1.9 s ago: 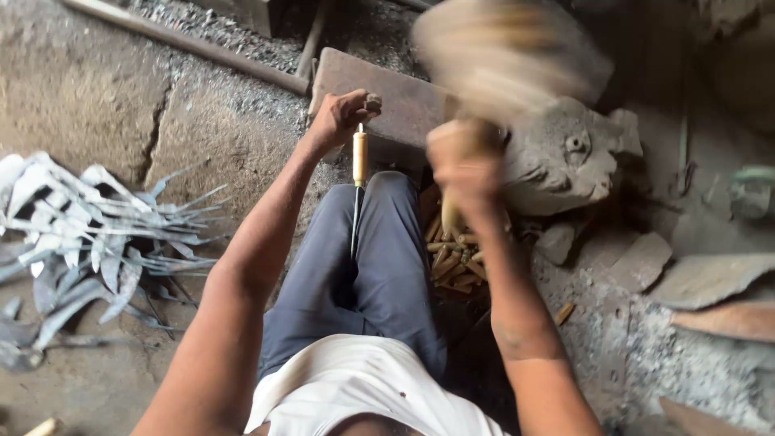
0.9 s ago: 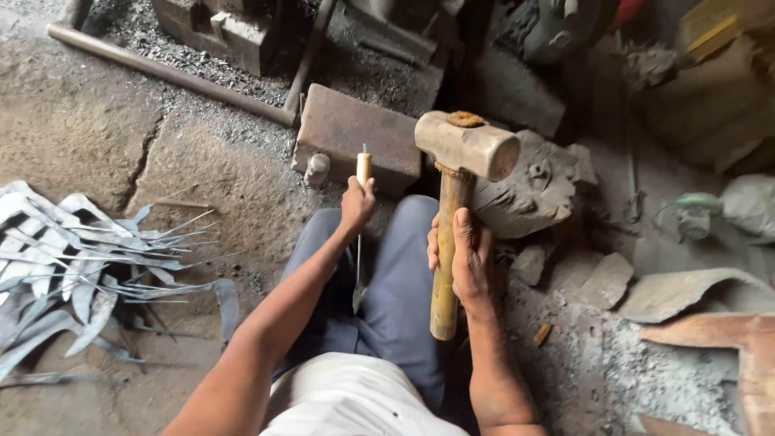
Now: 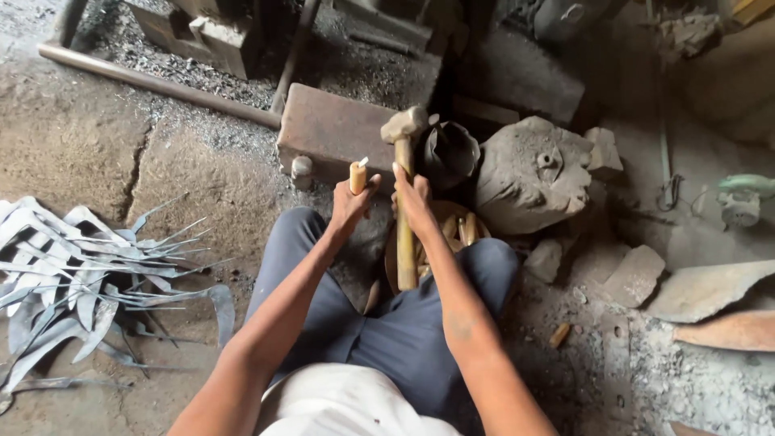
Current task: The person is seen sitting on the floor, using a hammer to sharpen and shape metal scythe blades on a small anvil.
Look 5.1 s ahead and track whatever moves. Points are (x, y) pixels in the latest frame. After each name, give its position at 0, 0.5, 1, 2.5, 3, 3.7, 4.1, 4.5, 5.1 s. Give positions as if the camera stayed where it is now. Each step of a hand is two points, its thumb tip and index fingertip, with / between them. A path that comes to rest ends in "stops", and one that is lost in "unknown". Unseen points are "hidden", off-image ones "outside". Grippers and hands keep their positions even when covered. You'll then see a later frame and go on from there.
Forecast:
hammer with yellow handle: (404, 182) (538, 161) (440, 243) (402, 211) (418, 214) (377, 194) (400, 201) (407, 199) (400, 192)
sickle with wooden handle: (356, 200) (338, 195) (307, 182) (324, 219) (312, 229) (333, 205) (315, 205) (289, 183) (320, 187)
left hand: (373, 179)/(363, 194) (380, 183)/(369, 189) (358, 160)/(355, 166) (360, 189)/(352, 199) (320, 244)/(310, 252) (337, 219)/(333, 245) (306, 231)/(309, 229) (261, 206)/(262, 201) (284, 219)/(287, 216)
right hand: (395, 167)/(399, 190) (476, 199)/(460, 198) (430, 219)/(430, 235) (381, 194)/(396, 206) (396, 194)/(413, 206) (370, 173)/(375, 192) (389, 175)/(393, 197) (393, 171)/(405, 190) (380, 172)/(393, 186)

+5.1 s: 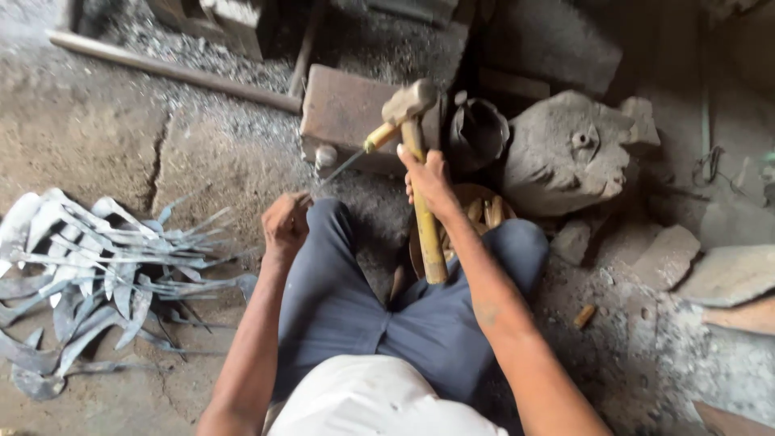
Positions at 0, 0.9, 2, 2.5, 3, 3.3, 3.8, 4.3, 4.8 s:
hammer with yellow handle: (419, 170) (410, 182) (401, 181) (573, 45) (422, 168) (441, 149) (398, 169) (425, 140) (434, 125)
sickle with wooden handle: (341, 167) (292, 144) (366, 134) (367, 125) (366, 143) (374, 158) (378, 162) (387, 173) (394, 179)
left hand: (301, 200)/(304, 196) (254, 121)/(255, 129) (353, 159)/(361, 184) (356, 157)/(362, 185) (361, 177)/(369, 195) (371, 197)/(376, 205) (375, 202)/(381, 220) (375, 198)/(376, 225) (382, 204)/(382, 228)
right hand: (398, 149)/(412, 163) (386, 158)/(408, 158) (394, 166)/(391, 171) (423, 126)/(429, 123) (404, 173)/(412, 172) (425, 162)/(432, 166) (420, 154)/(431, 146) (409, 181)/(424, 179) (407, 180)/(414, 184)

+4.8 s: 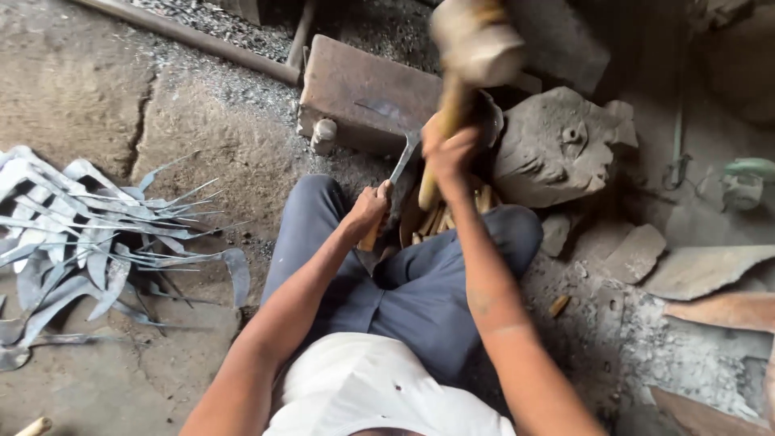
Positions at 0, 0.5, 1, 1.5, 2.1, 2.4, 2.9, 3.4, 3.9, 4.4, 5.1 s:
hammer with yellow handle: (454, 103) (451, 88) (434, 82) (424, 105) (422, 163) (431, 168) (442, 140) (413, 146) (420, 144) (425, 147) (437, 135)
sickle with wooden handle: (403, 157) (404, 157) (405, 161) (389, 153) (375, 144) (361, 134) (370, 145) (365, 149) (358, 146) (343, 153) (368, 143)
left hand: (389, 183)/(388, 208) (388, 182)/(388, 207) (390, 182)/(388, 207) (380, 181)/(383, 209) (363, 168)/(367, 194) (358, 166)/(358, 182) (375, 177)/(373, 184) (375, 175)/(376, 194) (371, 177)/(374, 196) (362, 181)/(369, 201) (358, 170)/(360, 198)
right hand: (422, 159)/(428, 164) (429, 132)/(433, 147) (410, 151)/(422, 156) (409, 140)/(422, 145) (417, 177)/(425, 174) (423, 183)/(432, 176) (419, 173)/(427, 172) (404, 165)/(418, 163) (415, 152)/(426, 153) (415, 167)/(424, 167) (417, 164)/(427, 162)

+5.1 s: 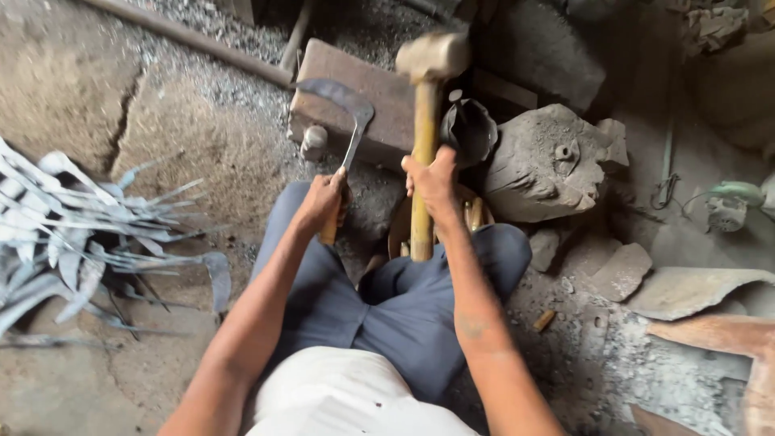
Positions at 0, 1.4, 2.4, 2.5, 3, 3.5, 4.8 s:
hammer with yellow handle: (425, 133) (608, 86) (442, 75) (500, 59) (436, 151) (433, 182) (385, 129)
sickle with wooden handle: (355, 139) (313, 108) (314, 118) (320, 125) (309, 125) (310, 116) (336, 182)
left hand: (344, 167)/(346, 195) (257, 40)/(267, 63) (268, 36)/(262, 57) (274, 39)/(267, 60) (281, 43)/(271, 64) (316, 116)/(291, 110) (339, 189)/(340, 206)
right hand: (404, 163)/(415, 161) (480, 75)/(487, 69) (408, 104)/(409, 113) (425, 93)/(424, 102) (414, 163)/(424, 166) (422, 186)/(432, 184) (368, 154)/(378, 153)

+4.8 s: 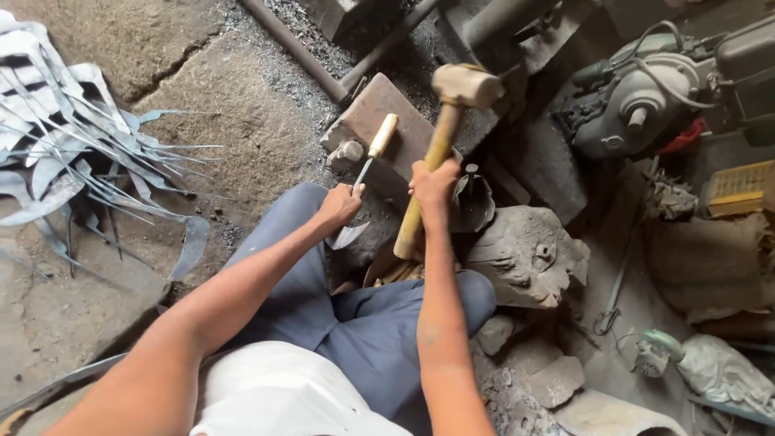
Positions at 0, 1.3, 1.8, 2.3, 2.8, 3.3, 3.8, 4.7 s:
hammer with yellow handle: (438, 151) (431, 162) (427, 155) (423, 167) (414, 196) (534, 156) (442, 187) (576, 177)
bare sickle blade without handle: (194, 233) (194, 233) (202, 181) (328, 95) (392, 133) (389, 124) (394, 133) (417, 142)
left hand: (362, 186)/(353, 202) outside (253, 190)/(220, 195) (323, 139)/(318, 133) (346, 152)/(352, 160) (361, 156)/(356, 170) (366, 163)/(360, 177) (375, 146)/(383, 143)
right hand: (414, 165)/(422, 168) (412, 165)/(423, 173) (412, 159)/(420, 164) (409, 163)/(410, 165) (406, 186)/(407, 188) (491, 166)/(499, 167) (422, 186)/(426, 190) (480, 171)/(489, 170)

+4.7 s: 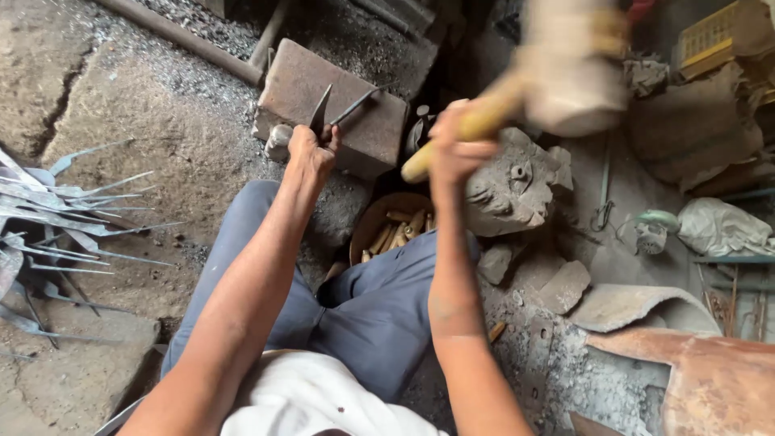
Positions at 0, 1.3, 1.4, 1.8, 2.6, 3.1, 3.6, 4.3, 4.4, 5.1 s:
hammer with yellow handle: (509, 97) (453, 131) (407, 152) (424, 145) (412, 151) (385, 163) (385, 165) (397, 188) (396, 197) (396, 197)
bare sickle blade without handle: (337, 119) (350, 152) (349, 155) (350, 158) (333, 142) (335, 145) (339, 140) (343, 148) (342, 148) (340, 161)
left hand: (312, 130)/(319, 123) (336, 179)/(338, 165) (335, 178)/(338, 165) (331, 181)/(335, 168) (316, 153)/(329, 164) (322, 148)/(334, 162) (329, 144)/(339, 159) (328, 177)/(333, 174) (326, 178)/(331, 175) (329, 190)/(331, 174)
right hand: (413, 125)/(421, 120) (418, 148)/(427, 149) (397, 163)/(408, 161) (405, 158)/(413, 160) (394, 169)/(405, 169) (375, 190)/(384, 188) (381, 181)/(388, 182) (398, 176)/(418, 166) (415, 177)/(433, 163) (497, 235)/(498, 236)

